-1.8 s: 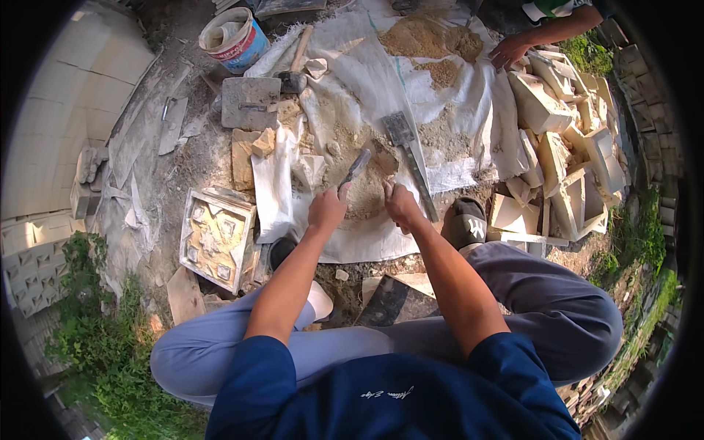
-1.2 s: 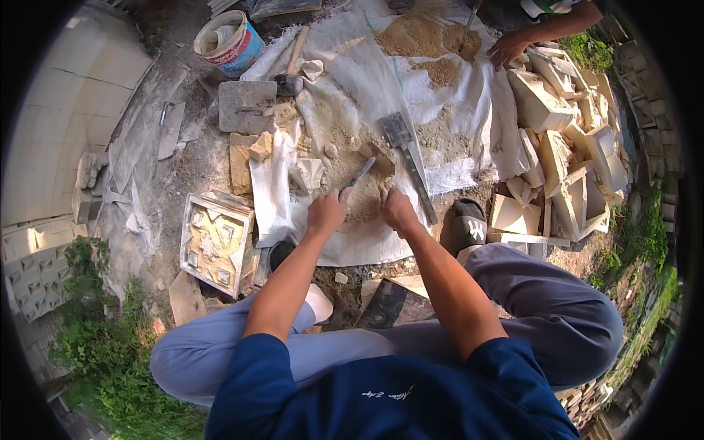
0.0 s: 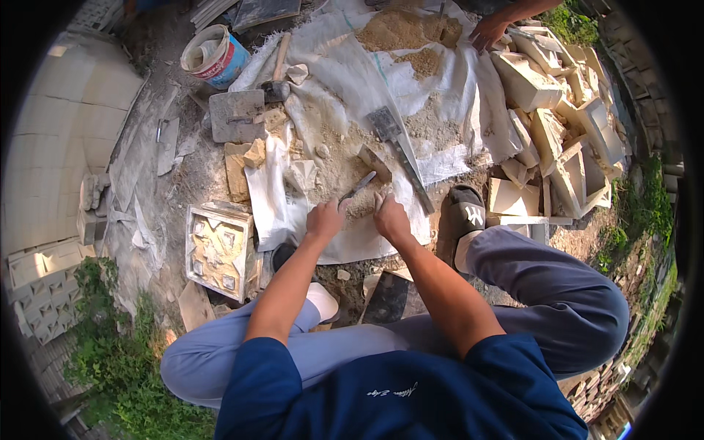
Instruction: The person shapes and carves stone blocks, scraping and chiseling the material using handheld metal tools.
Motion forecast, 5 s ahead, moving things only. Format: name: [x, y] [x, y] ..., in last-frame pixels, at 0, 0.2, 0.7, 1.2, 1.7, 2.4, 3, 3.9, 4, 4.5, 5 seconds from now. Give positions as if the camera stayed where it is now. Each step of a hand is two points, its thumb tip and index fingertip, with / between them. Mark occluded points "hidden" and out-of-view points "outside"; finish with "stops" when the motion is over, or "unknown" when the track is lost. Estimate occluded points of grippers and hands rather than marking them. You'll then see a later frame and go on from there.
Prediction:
dark metal chisel scraper: [360, 184] [357, 178] [353, 182] [364, 192] [344, 181] [347, 173] [344, 173] [316, 191] [314, 198] [295, 207] [295, 209]
rusty trowel with wooden handle: [375, 166] [378, 168] [375, 166] [376, 165] [379, 164] [371, 163] [372, 168] [390, 174] [386, 184] [357, 222] [344, 216]
left hand: [347, 200]/[334, 207] [349, 196]/[338, 204] [345, 201]/[336, 208] [352, 209]/[341, 216] [336, 201]/[326, 210] [338, 191]/[330, 203] [337, 190]/[327, 199] [315, 208]/[314, 225] [314, 215]/[310, 230] [302, 224]/[308, 239] [300, 224]/[306, 240]
right hand: [377, 195]/[386, 203] [378, 198]/[387, 206] [377, 196]/[386, 205] [378, 196]/[385, 204] [380, 193]/[389, 202] [372, 190]/[379, 200] [372, 190]/[379, 201] [390, 202]/[399, 213] [388, 215]/[396, 224] [383, 229]/[394, 227] [368, 224]/[379, 222]

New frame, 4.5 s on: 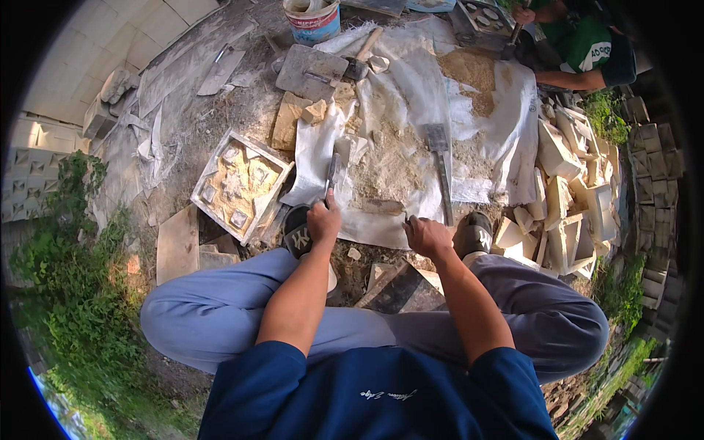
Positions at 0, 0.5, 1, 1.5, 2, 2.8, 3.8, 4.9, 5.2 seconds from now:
dark metal chisel scraper: [331, 174] [329, 176] [332, 175] [337, 177] [384, 182] [389, 185] [398, 183] [394, 175] [390, 185]
rusty trowel with wooden handle: [385, 208] [376, 198] [398, 174] [416, 177] [410, 173] [417, 179] [419, 178] stops
left hand: [333, 191]/[328, 209] [330, 191]/[326, 209] [333, 192]/[329, 211] [336, 194]/[330, 210] [376, 194]/[360, 201] [381, 197]/[363, 202] [389, 196]/[372, 199] [386, 191]/[371, 194] [381, 198]/[364, 205]
right hand: [408, 221]/[416, 225] [397, 213]/[404, 216] [414, 189]/[422, 197] [407, 200]/[410, 207] [404, 200]/[406, 203] [413, 206]/[415, 212] [413, 201]/[413, 210] [414, 200]/[414, 208] [416, 197]/[418, 205]

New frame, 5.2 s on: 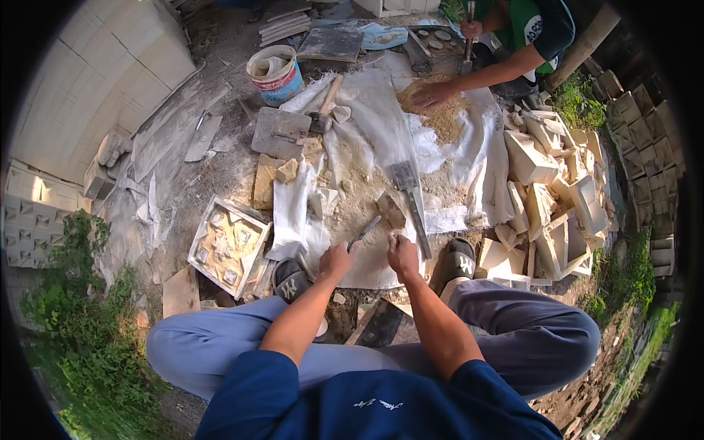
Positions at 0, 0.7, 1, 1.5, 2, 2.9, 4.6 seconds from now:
dark metal chisel scraper: [366, 229] [347, 218] [354, 225] [363, 221] [368, 224] [362, 237] [350, 214]
rusty trowel with wooden handle: [392, 212] [377, 204] [372, 207] [383, 209] [393, 207] [383, 217] [377, 205]
left hand: [358, 243]/[346, 251] [340, 236]/[334, 245] [347, 240]/[340, 246] [356, 237]/[348, 247] [362, 242]/[353, 249] [355, 250]/[346, 254] [347, 232]/[340, 239]
right hand: [392, 237]/[396, 243] [382, 229]/[385, 231] [379, 231]/[383, 233] [387, 232]/[389, 233] [390, 233]/[393, 236] [385, 241]/[388, 246] [383, 227]/[386, 227]

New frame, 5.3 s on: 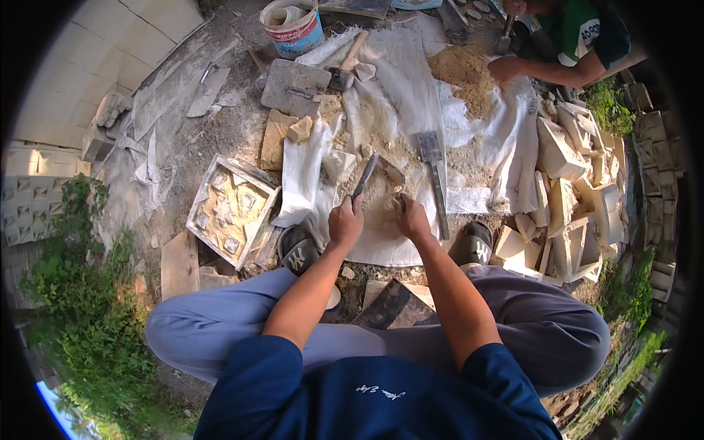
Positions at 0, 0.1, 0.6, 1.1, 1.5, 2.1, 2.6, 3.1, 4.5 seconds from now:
dark metal chisel scraper: [365, 176] [368, 182] [361, 193] [375, 174] [372, 180] [365, 189] [373, 186] [360, 198] [361, 203]
rusty trowel with wooden handle: [392, 173] [390, 175] [386, 174] [394, 176] [393, 176] [391, 178] [394, 176] [388, 180] [397, 192]
left hand: [361, 200]/[353, 209] [360, 203]/[352, 212] [355, 207]/[346, 214] [367, 199]/[357, 206] [367, 204]/[357, 209] [360, 205]/[349, 207] [363, 209]/[354, 212] [356, 211]/[346, 218] [357, 220]/[345, 227]
right hand: [396, 202]/[399, 202] [394, 203]/[396, 203] [393, 201]/[395, 201] [395, 202]/[398, 202] [394, 202]/[397, 203] [396, 204]/[398, 203] [395, 204]/[398, 204] [395, 204]/[399, 204] [401, 218]/[402, 220]

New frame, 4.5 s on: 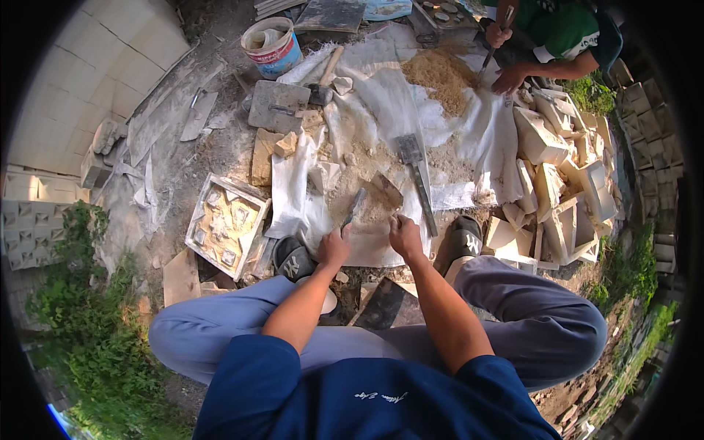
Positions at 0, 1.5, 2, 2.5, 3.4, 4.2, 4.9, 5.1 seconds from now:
dark metal chisel scraper: [354, 207] [364, 206] [371, 210] [372, 223] [377, 215] [356, 216] [361, 200] [350, 205]
left hand: [351, 223]/[341, 231] [358, 225]/[348, 234] [362, 231]/[353, 239] [362, 236]/[351, 244] [366, 233]/[356, 238] [349, 229]/[338, 237] [356, 219]/[344, 229] [348, 218]/[338, 228]

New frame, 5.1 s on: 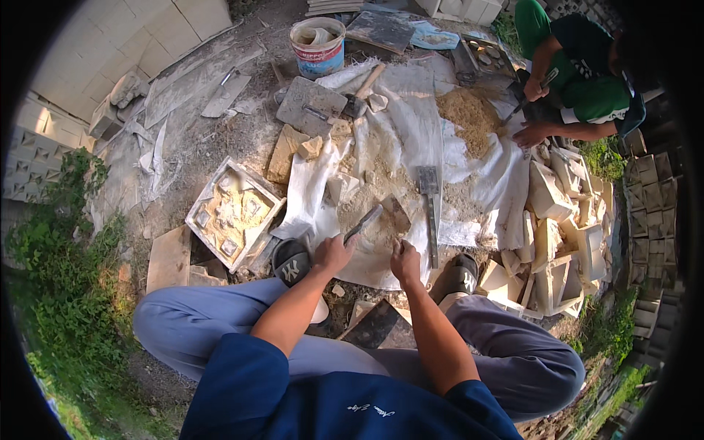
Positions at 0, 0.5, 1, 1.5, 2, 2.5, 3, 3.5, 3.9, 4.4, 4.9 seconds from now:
dark metal chisel scraper: [364, 222] [380, 230] [386, 233] [380, 246] [383, 240] [383, 236] [387, 224] [388, 223] [386, 232] [385, 231] [394, 213]
rusty trowel with wooden handle: [397, 217] [406, 219] [414, 224] [412, 223] [414, 224] [413, 223] [415, 219] [411, 217] [413, 219] [416, 195] [411, 177]
left hand: [360, 235]/[346, 242] [371, 243]/[356, 249] [374, 250]/[360, 253] [369, 257]/[353, 260] [370, 253]/[354, 258] [371, 251]/[355, 254] [373, 237]/[358, 244] [379, 234]/[363, 240] [376, 242]/[361, 245] [364, 238]/[354, 240] [372, 227]/[370, 228]
right hand: [399, 241]/[401, 247] [407, 244]/[408, 248] [413, 248]/[414, 254] [411, 248]/[413, 255] [414, 248]/[415, 255] [413, 249]/[414, 257] [413, 242]/[414, 249] [412, 240]/[412, 249] [413, 238]/[414, 246] [420, 214]/[421, 217] [431, 225]/[422, 230]

